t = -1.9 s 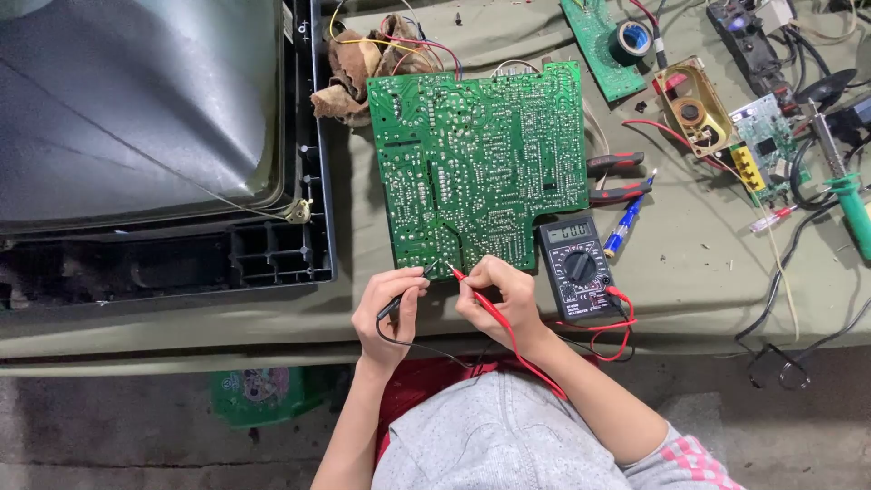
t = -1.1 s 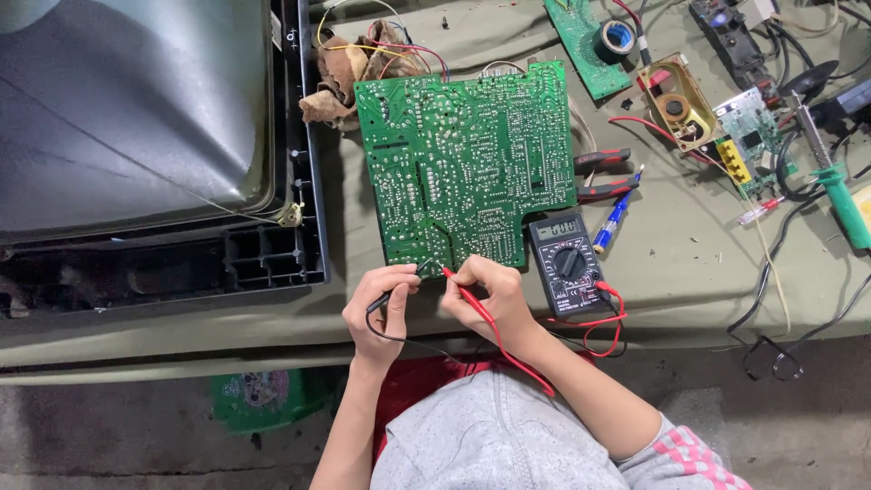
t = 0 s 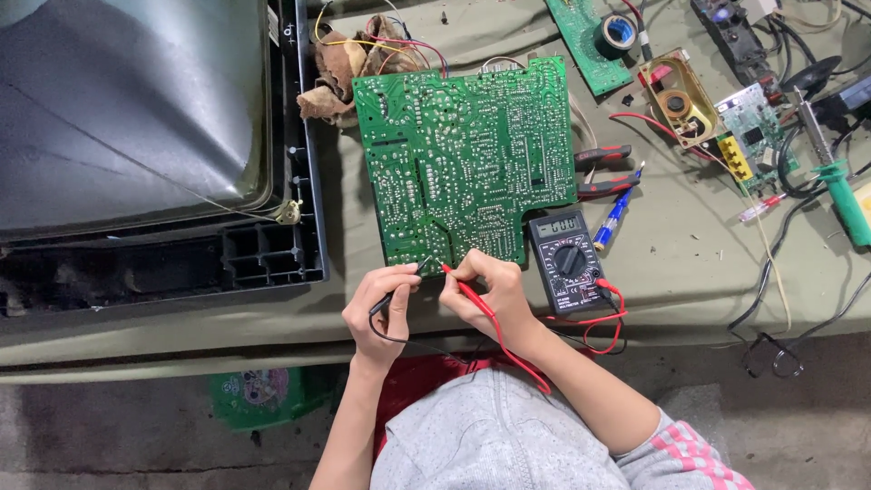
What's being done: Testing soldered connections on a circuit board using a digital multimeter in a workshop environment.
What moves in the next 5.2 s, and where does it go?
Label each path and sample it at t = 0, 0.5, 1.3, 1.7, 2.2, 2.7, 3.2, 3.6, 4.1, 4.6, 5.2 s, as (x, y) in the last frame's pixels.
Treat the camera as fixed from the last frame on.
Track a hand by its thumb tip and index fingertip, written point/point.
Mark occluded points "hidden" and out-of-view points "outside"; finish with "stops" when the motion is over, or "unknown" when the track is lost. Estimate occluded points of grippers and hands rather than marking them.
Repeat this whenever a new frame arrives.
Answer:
black multimeter probe: (397, 289) (396, 288) (400, 285) (396, 283) (396, 282) (396, 282) (397, 282) (398, 283) (399, 283) (409, 295) (413, 296)
left hand: (404, 280)/(416, 281) (401, 280)/(416, 281) (408, 279)/(420, 276) (402, 276)/(414, 274) (404, 275)/(415, 272) (402, 274)/(414, 271) (405, 274)/(417, 271) (406, 275)/(417, 270) (407, 274)/(416, 271) (418, 294)/(426, 284) (423, 298)/(431, 288)

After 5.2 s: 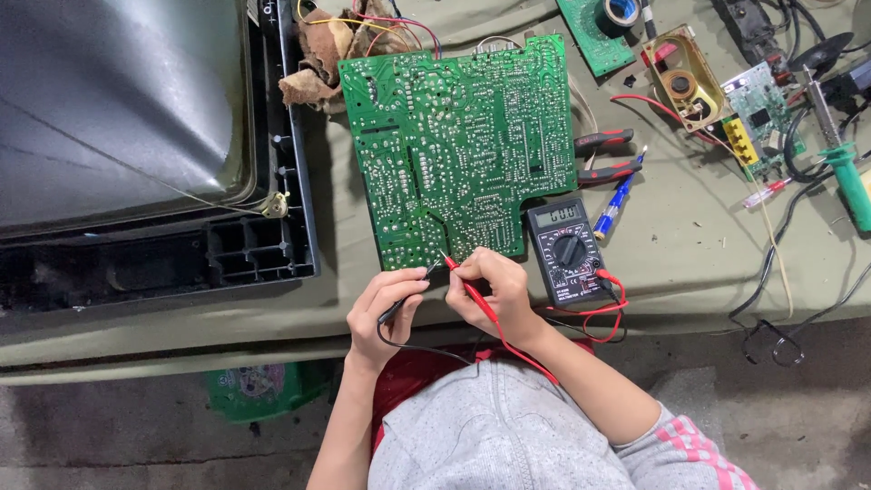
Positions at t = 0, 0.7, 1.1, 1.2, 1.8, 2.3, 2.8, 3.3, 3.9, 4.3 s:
black multimeter probe: (408, 293) (408, 291) (409, 291) (408, 292) (408, 291) (409, 290) (409, 290) (380, 292) (388, 290) (389, 290)
left hand: (418, 295)/(426, 284) (419, 290)/(427, 281) (418, 287)/(427, 281) (419, 287)/(427, 281) (418, 287)/(427, 281) (418, 287)/(427, 281) (419, 287)/(427, 281) (384, 284)/(402, 283) (394, 279)/(408, 287) (394, 279)/(408, 284)

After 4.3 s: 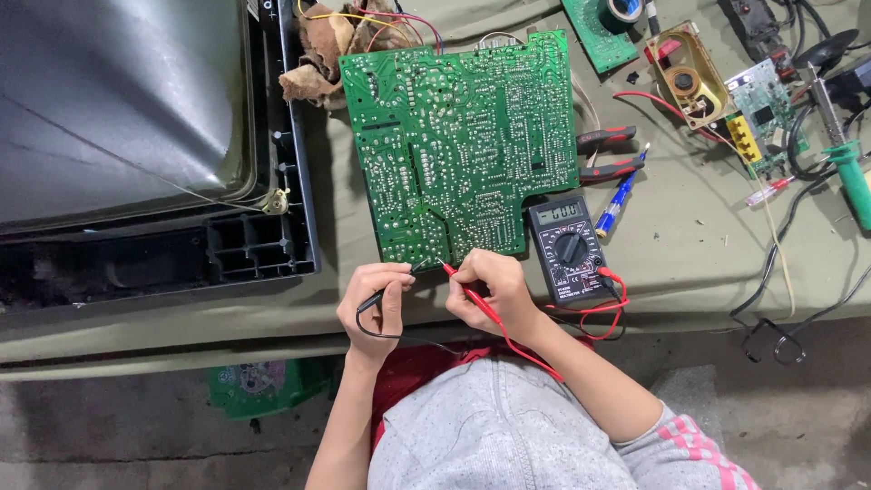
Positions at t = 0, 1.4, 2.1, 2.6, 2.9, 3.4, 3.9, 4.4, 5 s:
black multimeter probe: (389, 287) (357, 293) (362, 286) (366, 284) (373, 284) (371, 283) (371, 282) (373, 282) (365, 284)
red multimeter probe: (472, 294) (476, 281) (459, 279) (454, 284) (450, 289) (450, 286) (450, 287) (452, 291) (465, 288)
left hand: (394, 277)/(409, 282) (350, 286)/(375, 287) (360, 274)/(383, 277) (368, 273)/(384, 278) (375, 272)/(390, 275) (372, 275)/(388, 275) (368, 273)/(388, 275) (371, 272)/(390, 275) (361, 275)/(384, 277)
right hand: (452, 279)/(459, 283) (448, 279)/(457, 268) (434, 265)/(444, 269) (434, 264)/(440, 273) (433, 264)/(439, 278) (434, 264)/(443, 278) (434, 264)/(443, 280) (434, 263)/(446, 283) (442, 269)/(453, 278)

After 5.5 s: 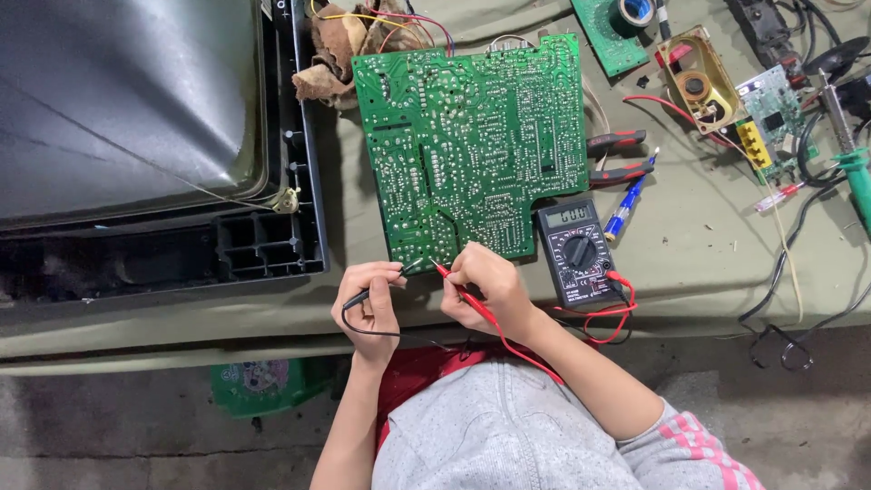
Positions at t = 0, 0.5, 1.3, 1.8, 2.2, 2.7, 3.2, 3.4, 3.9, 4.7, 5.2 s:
black multimeter probe: (378, 286) (378, 285) (380, 286) (382, 286) (361, 289) stops
red multimeter probe: (467, 294) (466, 294) (465, 295) (468, 294) (468, 294) (452, 288) stops
left hand: (374, 272)/(396, 280) (374, 274)/(395, 279) (377, 273)/(399, 281) (380, 274)/(399, 282) (349, 284)/(380, 283) (348, 278)/(378, 283) stops
right hand: (444, 277)/(455, 284) (443, 276)/(453, 283) (442, 275)/(452, 284) (445, 272)/(456, 286) (444, 276)/(452, 284) (426, 274)/(434, 276) (424, 269)/(430, 274) stops

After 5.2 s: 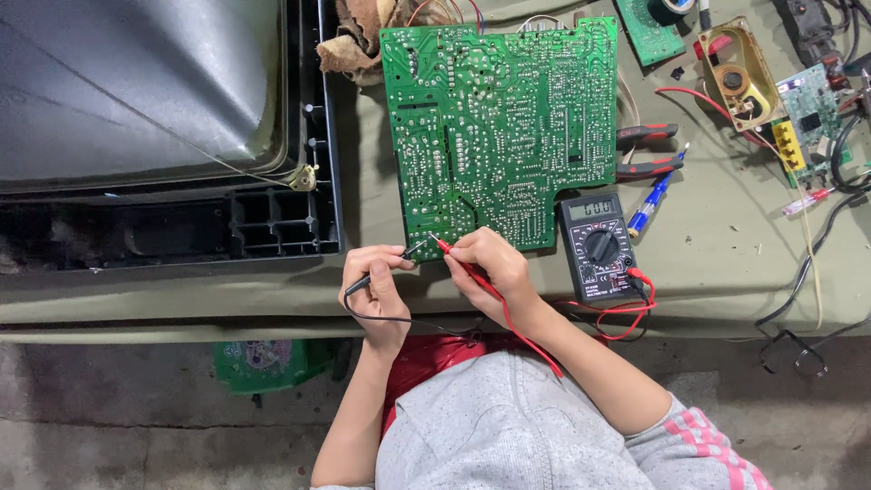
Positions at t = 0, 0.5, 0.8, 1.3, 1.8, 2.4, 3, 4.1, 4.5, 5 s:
left hand: (374, 257)/(399, 266) (359, 260)/(387, 261) (365, 260)/(387, 259) (357, 260)/(381, 260) (356, 258)/(380, 259) (354, 257)/(381, 260) (354, 258)/(382, 259) (355, 257)/(382, 260) (350, 264)/(380, 268) (356, 262)/(385, 271)

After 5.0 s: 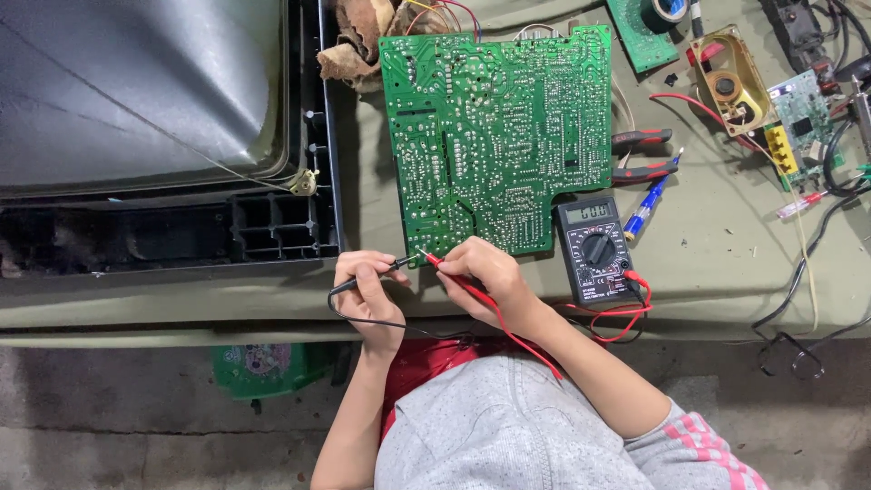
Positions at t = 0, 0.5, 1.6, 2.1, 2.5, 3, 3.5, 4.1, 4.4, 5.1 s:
left hand: (355, 264)/(384, 273) (360, 264)/(390, 273) (358, 266)/(385, 274) (356, 266)/(384, 275) (365, 266)/(391, 278) (369, 265)/(395, 277) (372, 266)/(397, 277) stops

